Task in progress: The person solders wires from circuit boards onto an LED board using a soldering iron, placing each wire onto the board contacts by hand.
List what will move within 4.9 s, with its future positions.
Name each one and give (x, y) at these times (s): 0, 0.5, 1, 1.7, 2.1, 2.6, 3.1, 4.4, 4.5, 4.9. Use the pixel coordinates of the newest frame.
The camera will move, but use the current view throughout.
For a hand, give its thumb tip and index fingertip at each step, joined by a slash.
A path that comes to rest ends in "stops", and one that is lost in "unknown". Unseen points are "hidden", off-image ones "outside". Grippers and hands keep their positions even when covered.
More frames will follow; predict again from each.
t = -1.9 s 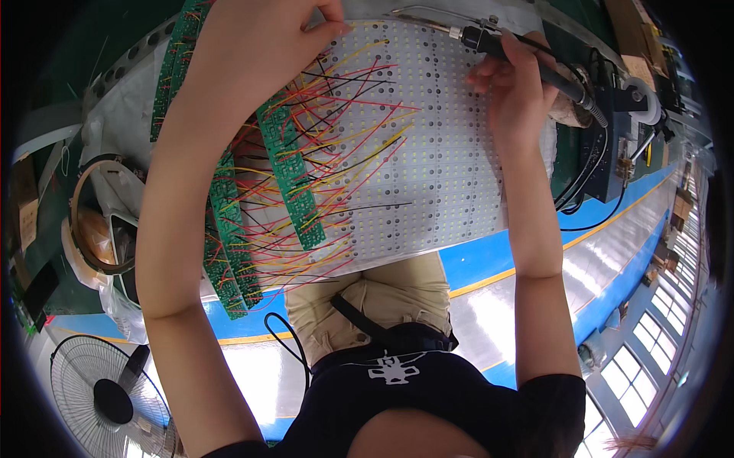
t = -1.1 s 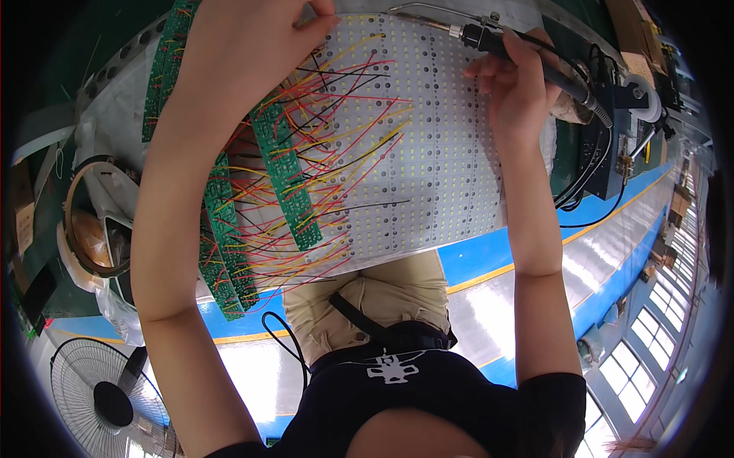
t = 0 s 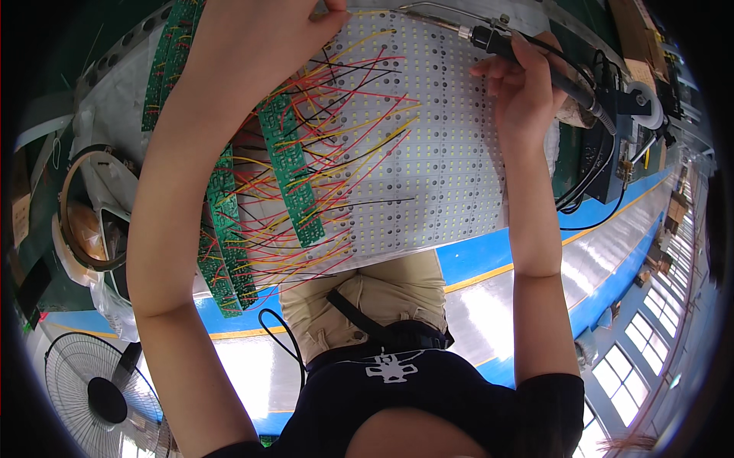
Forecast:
yellow wire: (352, 14) (352, 13) (353, 14) (355, 15) (356, 15) (367, 12) stops
red wire: hidden hidden hidden hidden hidden (350, 61) (350, 61) (348, 29) (352, 25) (365, 20)
right hand: (517, 39)/(509, 50) (515, 37)/(509, 51) (515, 40)/(508, 54) (516, 37)/(512, 58) (520, 38)/(511, 58) (528, 45)/(527, 48) (531, 43)/(515, 46) (528, 48)/(518, 50) (528, 49)/(518, 52) (529, 47)/(519, 57)

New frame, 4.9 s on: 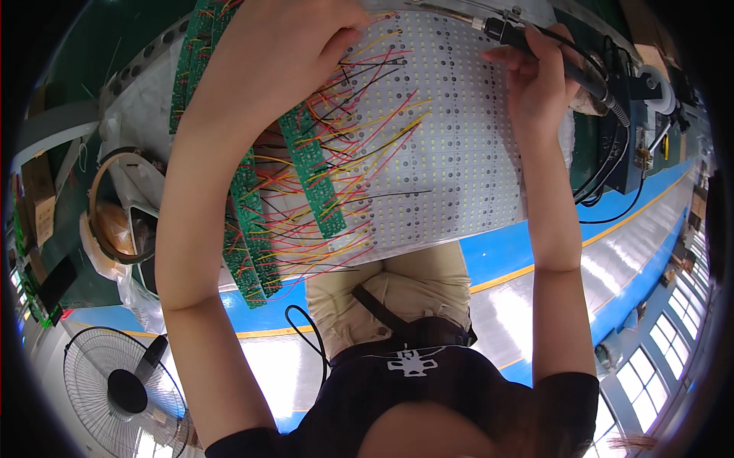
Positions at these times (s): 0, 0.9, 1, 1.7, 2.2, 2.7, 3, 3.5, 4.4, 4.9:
left hand: (347, 39)/(355, 30) (344, 39)/(355, 30) (341, 47)/(352, 38) (336, 50)/(346, 44) (340, 53)/(338, 50) (333, 54)/(335, 53) stops
right hand: (535, 37)/(527, 48) (530, 42)/(526, 51) (529, 42)/(524, 53) (529, 41)/(523, 57) (523, 36)/(517, 56) (522, 36)/(515, 58) (521, 38)/(513, 58) (522, 42)/(513, 62) stops

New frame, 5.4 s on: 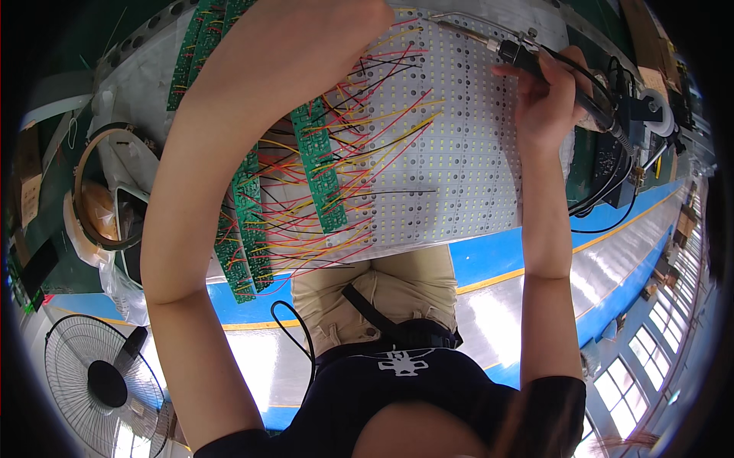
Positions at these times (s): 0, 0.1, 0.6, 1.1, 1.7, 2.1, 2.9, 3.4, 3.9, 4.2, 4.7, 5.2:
yellow wire: (390, 37) (390, 37) (390, 37) (390, 37) (390, 37) (390, 37) (390, 37) (356, 54) (379, 28) (383, 25) (394, 23) (396, 22)
left hand: (348, 43)/(350, 42) (351, 42)/(353, 41) (376, 37)/(367, 36) (380, 2)/outside (281, 67)/(293, 48) (296, 75)/(303, 62) (325, 74)/(320, 57) (320, 71)/(315, 55) (367, 43)/(366, 35) (361, 37)/(365, 31) (369, 43)/(383, 31) (372, 40)/(384, 30)
right hand: (544, 57)/(533, 77) (544, 60)/(535, 78) (540, 59)/(532, 74) (549, 61)/(540, 73) (548, 63)/(533, 63) (546, 60)/(533, 67) (541, 55)/(534, 69) (539, 52)/(535, 71) (540, 55)/(528, 63) (543, 62)/(530, 69) (540, 59)/(534, 76) (541, 57)/(539, 79)

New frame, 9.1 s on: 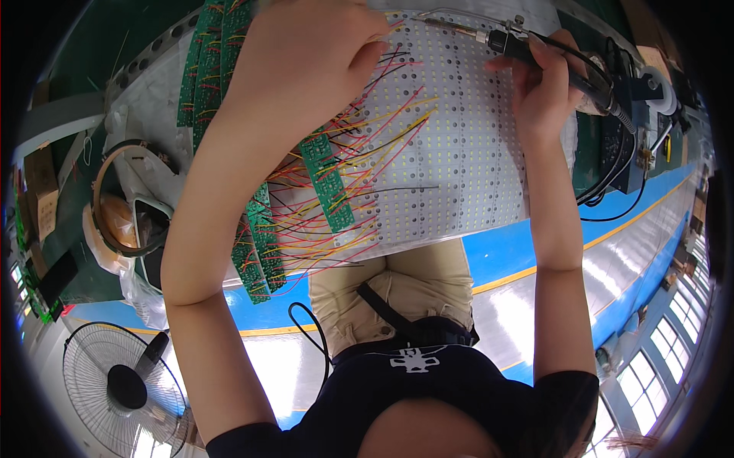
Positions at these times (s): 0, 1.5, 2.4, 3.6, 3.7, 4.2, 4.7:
red wire: (382, 72) (383, 41) (393, 42) stops
left hand: (374, 44)/(383, 33) (366, 54)/(369, 47) (369, 57)/(384, 49) stops
right hand: (540, 44)/(530, 67) (538, 47)/(538, 69) (533, 49)/(533, 72) (529, 56)/(522, 79) stops

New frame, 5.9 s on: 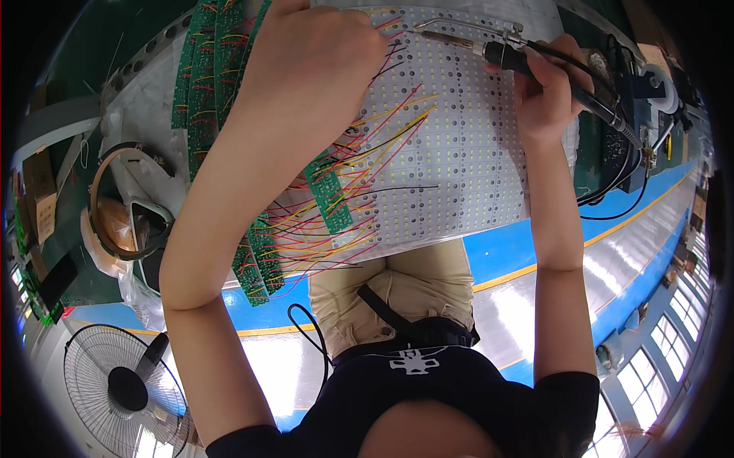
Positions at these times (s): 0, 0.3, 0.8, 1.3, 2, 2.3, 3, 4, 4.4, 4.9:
left hand: (368, 56)/(381, 48) (368, 55)/(380, 47) (334, 26)/(357, 5) (344, 28)/(346, 17) (364, 62)/(376, 56) (367, 65)/(375, 60) (368, 57)/(381, 48) (368, 49)/(391, 43) (366, 55)/(396, 44) (372, 63)/(382, 52)
right hand: (529, 54)/(521, 76) (538, 56)/(528, 61) (536, 55)/(526, 67) (534, 55)/(526, 68) (533, 54)/(518, 61) (529, 52)/(515, 54) (533, 55)/(519, 58) (532, 53)/(519, 55) (521, 47)/(522, 41) (538, 53)/(523, 63)

